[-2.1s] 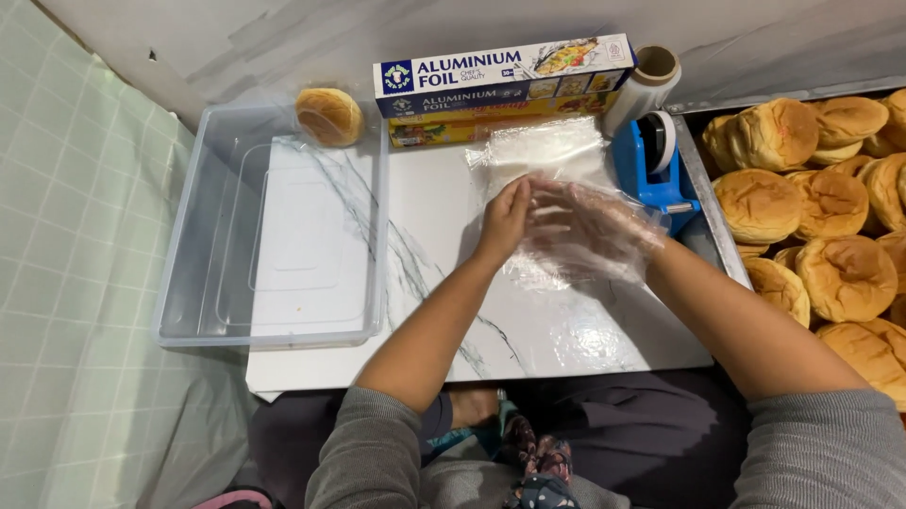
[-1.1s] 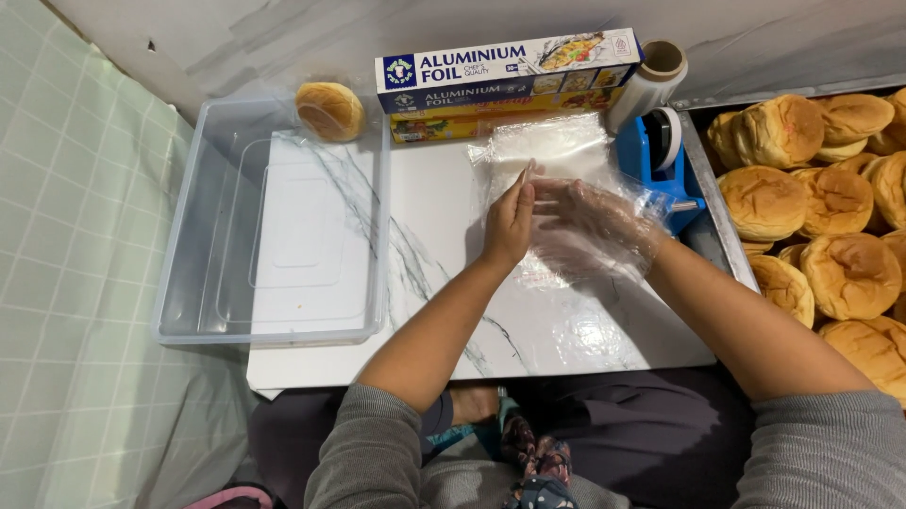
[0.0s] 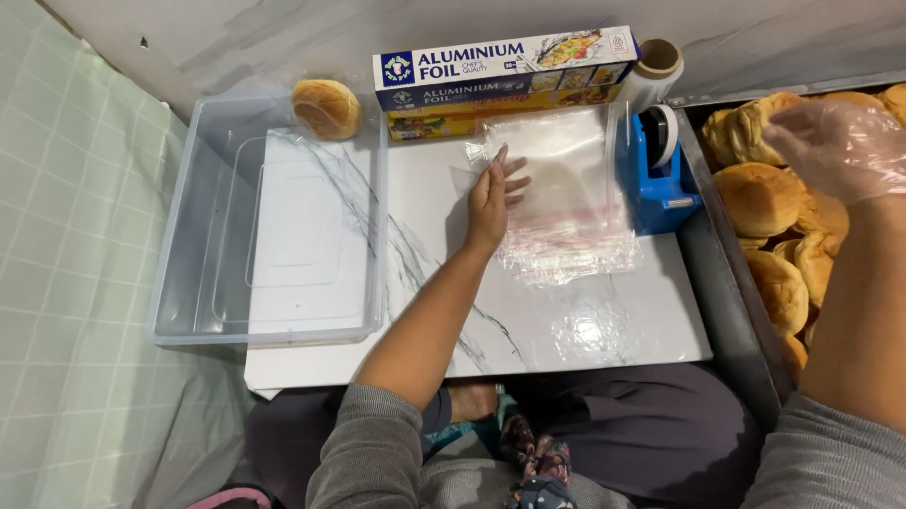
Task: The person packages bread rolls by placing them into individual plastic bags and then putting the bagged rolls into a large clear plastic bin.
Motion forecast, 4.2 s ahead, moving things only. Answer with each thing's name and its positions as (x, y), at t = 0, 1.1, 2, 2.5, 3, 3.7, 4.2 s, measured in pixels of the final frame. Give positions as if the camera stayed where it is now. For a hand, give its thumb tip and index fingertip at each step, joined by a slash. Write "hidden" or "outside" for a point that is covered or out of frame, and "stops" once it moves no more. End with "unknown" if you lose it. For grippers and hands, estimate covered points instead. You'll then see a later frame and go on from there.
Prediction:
golden bread roll: (757, 198) (780, 146) (598, 178) (563, 198) (568, 187) (558, 192) (546, 179)
clear plastic bag: (563, 173) (564, 168) (580, 186) (578, 197) (583, 193) (579, 196) (572, 185)
left hand: (495, 167)/(503, 146) (492, 166)/(502, 147) (545, 193)/(536, 159) (549, 199)/(540, 169) (552, 199)/(547, 177) (549, 202)/(538, 188) (537, 183)/(525, 172)
right hand: (759, 128)/(771, 127) (777, 140)/(809, 91) (608, 173)/(616, 162) (603, 204)/(601, 181) (601, 191)/(598, 183) (606, 190)/(596, 169) (682, 122)/(620, 154)

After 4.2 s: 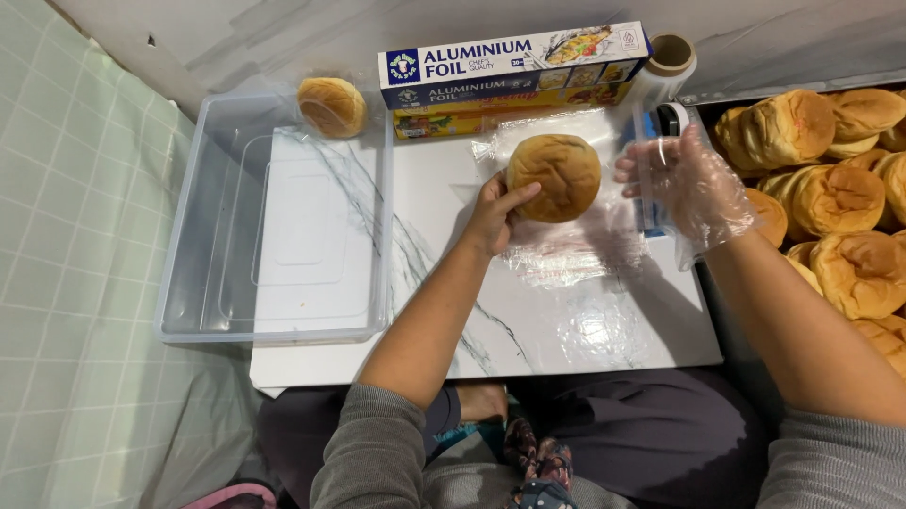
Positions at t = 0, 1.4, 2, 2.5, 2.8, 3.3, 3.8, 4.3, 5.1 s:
golden bread roll: (553, 178) (587, 191) (552, 213) (551, 204) (555, 196) (563, 173) (547, 183) (550, 180) (573, 174)
clear plastic bag: (580, 184) (602, 169) (560, 194) (559, 190) (562, 185) (564, 168) (551, 186) (551, 186) (573, 174)
left hand: (545, 182)/(532, 171) (518, 162)/(540, 149) (529, 159)/(547, 165) (521, 151)/(535, 159) (519, 155)/(524, 157) (520, 160)/(531, 173) (509, 180)/(511, 193) (515, 179)/(522, 192) (561, 200)/(546, 157)
right hand: (695, 120)/(630, 153) (608, 182)/(610, 164) (594, 174)/(589, 172) (611, 174)/(607, 174) (617, 166)/(616, 168) (613, 169)/(613, 179) (602, 198)/(612, 212) (588, 201)/(589, 197) (584, 190)/(590, 166)

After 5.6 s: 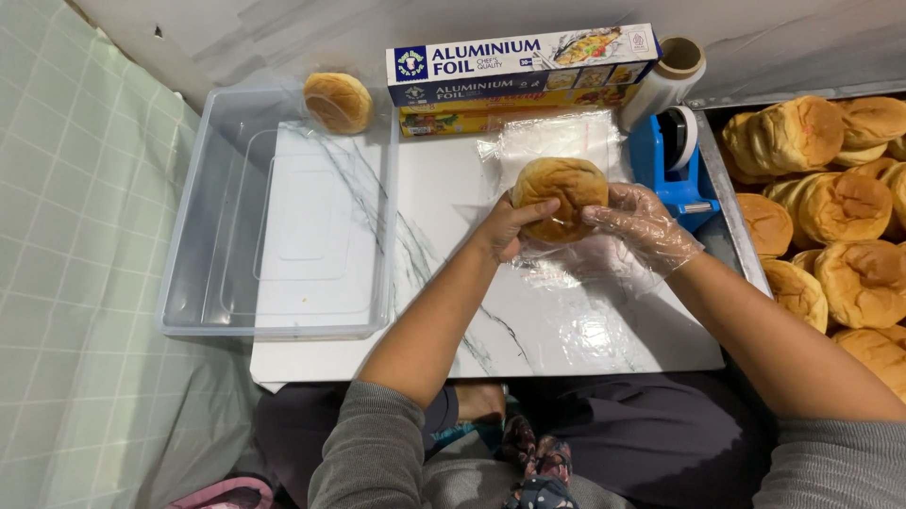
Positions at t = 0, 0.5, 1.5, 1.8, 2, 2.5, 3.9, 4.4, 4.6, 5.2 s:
golden bread roll: (561, 199) (519, 165) (561, 231) (562, 240) (564, 244) (573, 210) (353, 108) (345, 107) stops
clear plastic bag: (561, 199) (519, 155) (562, 228) (563, 236) (566, 239) (575, 212) (354, 112) (345, 112) stops
left hand: (562, 205)/(559, 184) (512, 164)/(514, 155) (571, 232)/(574, 214) (570, 243)/(577, 226) (572, 251)/(578, 234) (579, 229)/(580, 198) (341, 135)/(358, 107) (350, 115)/(251, 77) (355, 123)/(279, 85) (341, 77)/(252, 72)
right hand: (579, 209)/(572, 195) (584, 224)/(576, 220) (603, 193)/(609, 189) (601, 193)/(605, 190) (594, 205)/(598, 202) (637, 156)/(623, 164) (598, 196)/(591, 204) (592, 199)/(588, 204) (590, 200)/(587, 206) (589, 198)/(588, 198)

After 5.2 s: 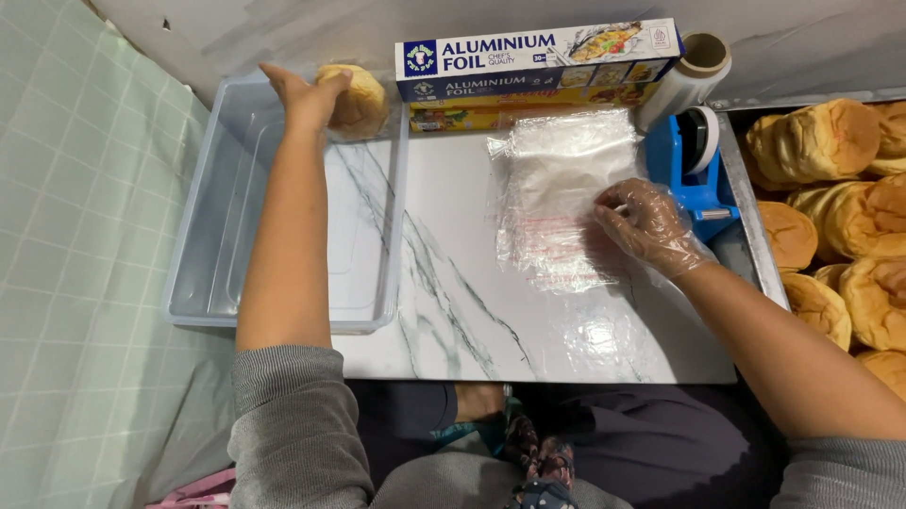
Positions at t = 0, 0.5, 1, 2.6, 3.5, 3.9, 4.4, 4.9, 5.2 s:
clear plastic bag: hidden hidden hidden (567, 192) (575, 199) (580, 195) (582, 190) (582, 185) (584, 183)
left hand: (349, 73)/(260, 67) (424, 232)/(397, 212) (401, 238)/(403, 207) outside (595, 225)/(584, 208) (582, 204)/(581, 204) (588, 202)/(588, 200) (581, 206)/(591, 187) (571, 190)/(580, 186)
right hand: (600, 206)/(600, 205) (597, 210)/(599, 202) (594, 213)/(596, 205) (589, 217)/(590, 208) (596, 225)/(590, 216) (608, 208)/(608, 208) (602, 210)/(610, 210) (608, 207)/(607, 202) (620, 192)/(622, 188)

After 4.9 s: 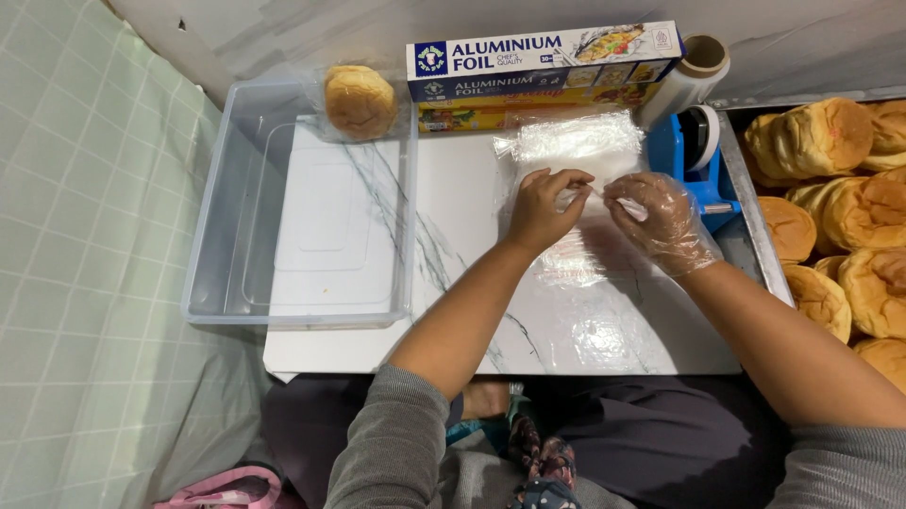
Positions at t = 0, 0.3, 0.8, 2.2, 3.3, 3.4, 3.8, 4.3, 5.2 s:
clear plastic bag: (583, 178) (585, 176) (590, 177) (620, 196) (652, 194) (654, 194) (645, 195) (640, 195) (629, 210)
left hand: (582, 199)/(591, 180) (573, 183)/(581, 178) (553, 195)/(584, 182) (597, 193)/(610, 175) (641, 254)/(676, 230) (644, 260)/(681, 236) (652, 271)/(691, 248) (655, 275)/(695, 254) (578, 180)/(578, 143)
right hand: (608, 199)/(607, 194) (620, 184)/(622, 180) (628, 177)/(626, 174) (602, 211)/(594, 200) (704, 151)/(679, 109) (703, 149)/(680, 108) (698, 155)/(646, 122) (685, 157)/(657, 118) (631, 199)/(604, 149)

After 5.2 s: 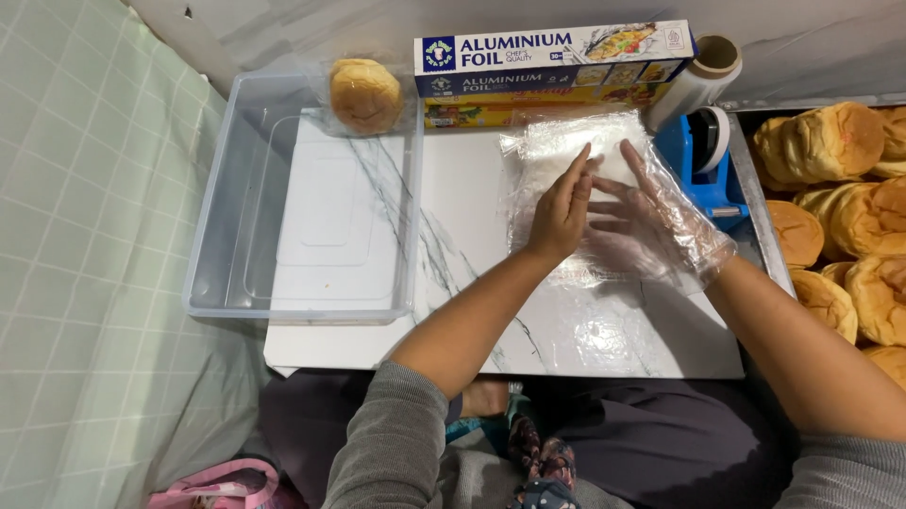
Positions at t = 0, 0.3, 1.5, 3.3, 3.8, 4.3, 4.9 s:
clear plastic bag: (637, 212) (636, 224) (638, 214) (617, 162) stops
golden bread roll: (872, 219) (872, 219) (872, 219) (872, 220) hidden hidden (715, 186)
left hand: (586, 181)/(587, 143) (590, 184)/(595, 143) (586, 182)/(599, 152) (550, 165)/(554, 142) (553, 165)/(559, 144) stops
right hand: (640, 201)/(613, 150) (622, 204)/(588, 177) (625, 209)/(580, 169) (845, 203)/(883, 202) unknown

